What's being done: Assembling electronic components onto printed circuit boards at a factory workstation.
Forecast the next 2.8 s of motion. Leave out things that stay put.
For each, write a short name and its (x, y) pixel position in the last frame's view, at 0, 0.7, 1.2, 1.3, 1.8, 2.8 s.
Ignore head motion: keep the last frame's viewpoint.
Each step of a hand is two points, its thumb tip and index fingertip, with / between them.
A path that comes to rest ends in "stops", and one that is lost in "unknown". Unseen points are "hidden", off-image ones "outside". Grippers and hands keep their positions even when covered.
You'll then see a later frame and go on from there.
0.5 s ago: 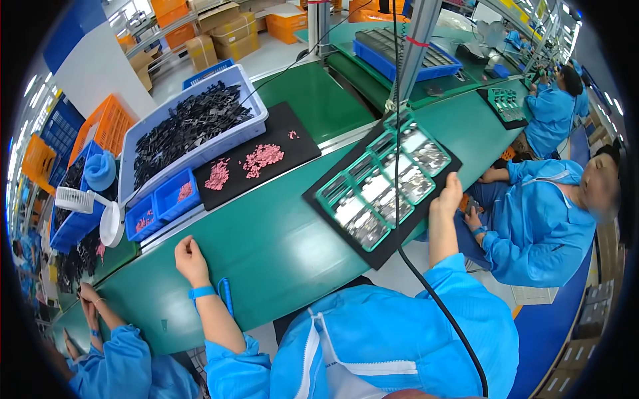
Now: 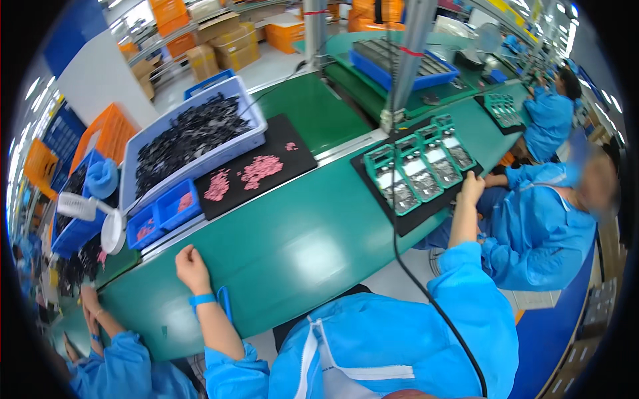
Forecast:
left hand: (195, 248)/(193, 244) (199, 248)/(199, 248) (241, 202)/(240, 201) (247, 193)/(245, 192) (246, 194)/(244, 195) (257, 234)/(256, 230)
right hand: (472, 171)/(473, 174) (291, 215)/(287, 205) (270, 185)/(265, 182) (269, 187)/(262, 184) (269, 187)/(266, 186) (275, 181)/(279, 180)

